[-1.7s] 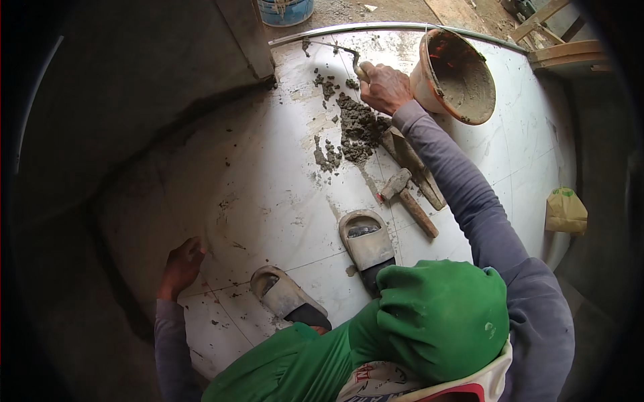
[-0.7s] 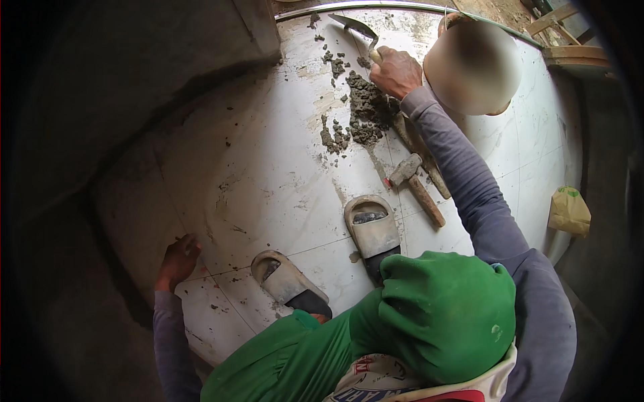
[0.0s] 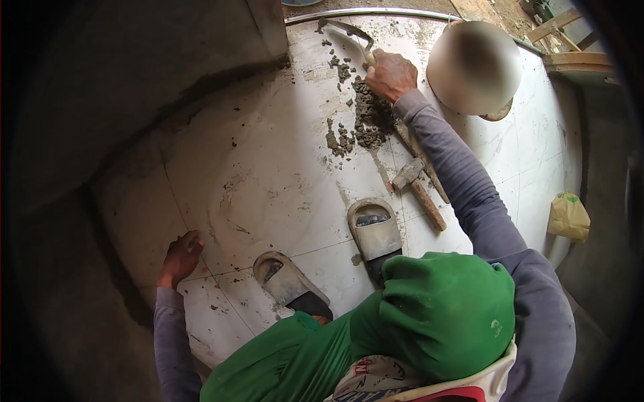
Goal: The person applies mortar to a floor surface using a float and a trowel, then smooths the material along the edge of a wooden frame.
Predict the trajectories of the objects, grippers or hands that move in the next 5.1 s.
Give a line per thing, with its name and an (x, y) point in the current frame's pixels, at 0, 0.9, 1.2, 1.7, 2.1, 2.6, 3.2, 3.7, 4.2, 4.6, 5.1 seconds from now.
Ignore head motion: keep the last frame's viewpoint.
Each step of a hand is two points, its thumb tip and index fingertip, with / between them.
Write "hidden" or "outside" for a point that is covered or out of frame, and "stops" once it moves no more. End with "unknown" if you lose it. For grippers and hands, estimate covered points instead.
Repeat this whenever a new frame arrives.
pointed metal trowel with wooden handle: (360, 36) (412, 79) (419, 110) (405, 91) (383, 101) (415, 122) (434, 100) (438, 63) (379, 100) (387, 125) (421, 181)
left hand: (201, 242)/(196, 233) (199, 240)/(196, 230) (203, 220)/(200, 209) (206, 221)/(202, 210) (209, 227)/(205, 215) (353, 123)/(328, 97) (366, 84)/(350, 55) (307, 116)/(293, 101) (318, 130)/(302, 111) (333, 131)/(318, 109) (343, 124)/(331, 102)
right hand: (375, 68)/(378, 61) (425, 121)/(422, 108) (441, 148)/(442, 134) (419, 131)/(420, 123) (401, 141)/(400, 131) (425, 146)/(421, 151) (457, 134)/(444, 134) (451, 112)/(454, 96) (403, 121)/(399, 109) (405, 166)/(405, 151) (415, 214)/(420, 208)

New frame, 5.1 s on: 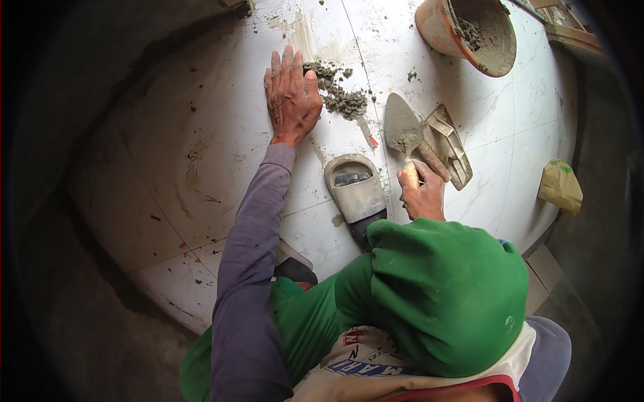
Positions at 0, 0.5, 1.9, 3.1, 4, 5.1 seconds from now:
pointed metal trowel with wooden handle: (404, 135) (352, 127) (501, 57) (377, 110) (528, 41) (326, 99)
left hand: (312, 73)/(298, 51) (343, 76)/(328, 52) (420, 81)/(405, 50) (323, 113)/(297, 89) (297, 89)/(297, 73) (182, 216)/(181, 222)
right hand: (398, 172)/(404, 164) (344, 135)/(344, 140) (483, 106)/(487, 93) (396, 143)/(400, 137) (515, 72)/(520, 65) (353, 143)/(355, 129)

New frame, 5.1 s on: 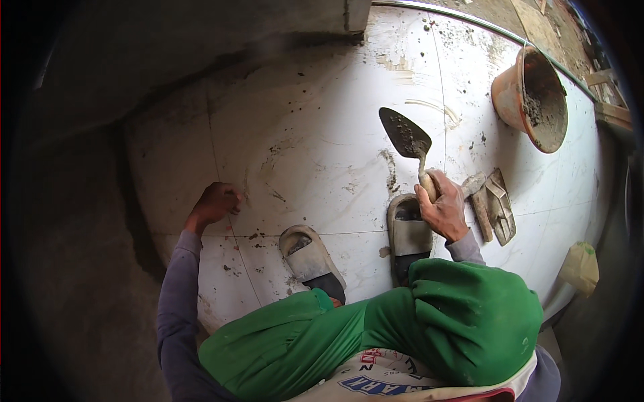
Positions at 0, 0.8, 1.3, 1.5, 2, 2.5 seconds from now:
pointed metal trowel with wooden handle: (412, 141) (382, 42) (399, 102) (411, 55) (388, 41) (389, 116)
left hand: (241, 200)/(237, 205) (254, 203)/(235, 166) (254, 202)/(235, 165) (253, 202)/(234, 164) (255, 204)/(236, 164) (258, 189)/(239, 157)
right hand: (424, 185)/(428, 173) (411, 69)/(411, 69) (410, 139)/(417, 139) (418, 101)/(426, 101) (398, 83)/(407, 85) (393, 149)/(396, 151)

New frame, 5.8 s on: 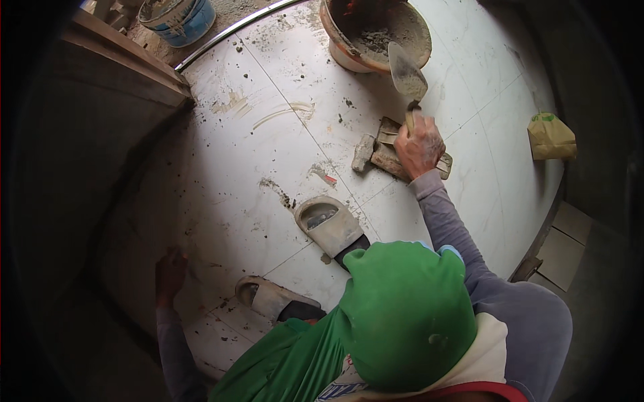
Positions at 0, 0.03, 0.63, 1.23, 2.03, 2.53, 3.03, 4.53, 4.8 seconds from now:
pointed metal trowel with wooden handle: (410, 83) (410, 90) (375, 113) (303, 106) (226, 101) (221, 104) (249, 101) (319, 107) (319, 107)
left hand: (184, 259)/(177, 250) (184, 258)/(177, 250) (188, 268)/(187, 270) (286, 342)/(292, 359) (212, 281)/(212, 280) (212, 284)/(211, 282) (205, 283)/(208, 282) (215, 388)/(214, 380) outside
right hand: (405, 123)/(410, 114) (407, 132)/(412, 123) (378, 149)/(365, 151) (304, 138)/(312, 144) (235, 132)/(238, 122) (234, 137)/(237, 129) (259, 137)/(266, 127) (395, 327)/(402, 296) (409, 373)/(412, 338)

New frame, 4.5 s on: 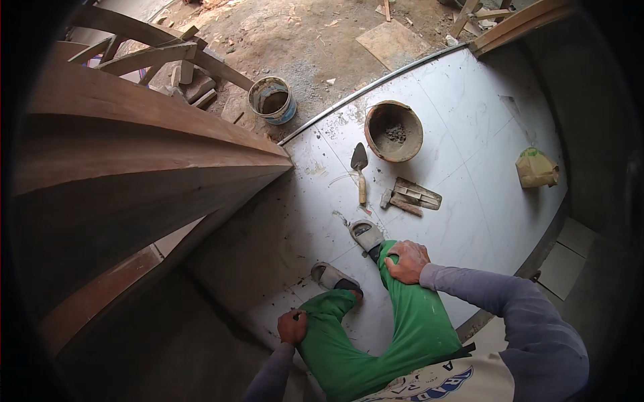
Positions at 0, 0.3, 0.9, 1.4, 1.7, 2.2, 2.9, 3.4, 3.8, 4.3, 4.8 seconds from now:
left hand: (304, 314)/(302, 313) (346, 334)/(330, 329) (476, 337)/(471, 328) outside/(466, 389) outside (485, 390)/(482, 381) outside outside outside outside outside
right hand: (387, 260)/(391, 255) (396, 289)/(399, 278) (447, 314)/(432, 292) (470, 301)/(467, 289) (435, 356)/(432, 353) (415, 363)/(416, 359) outside (404, 400)/(405, 397) outside outside outside

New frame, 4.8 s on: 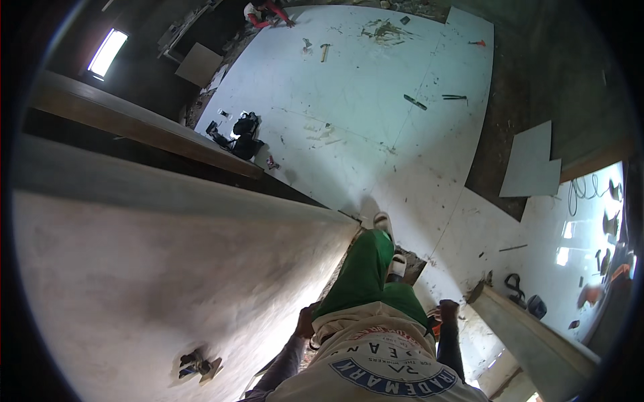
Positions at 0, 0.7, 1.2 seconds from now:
left hand: (326, 312)/(327, 305) (346, 255)/(353, 263) (368, 238)/(374, 247)
right hand: (441, 302)/(439, 301) (424, 178)/(424, 183) (412, 178)/(415, 182)

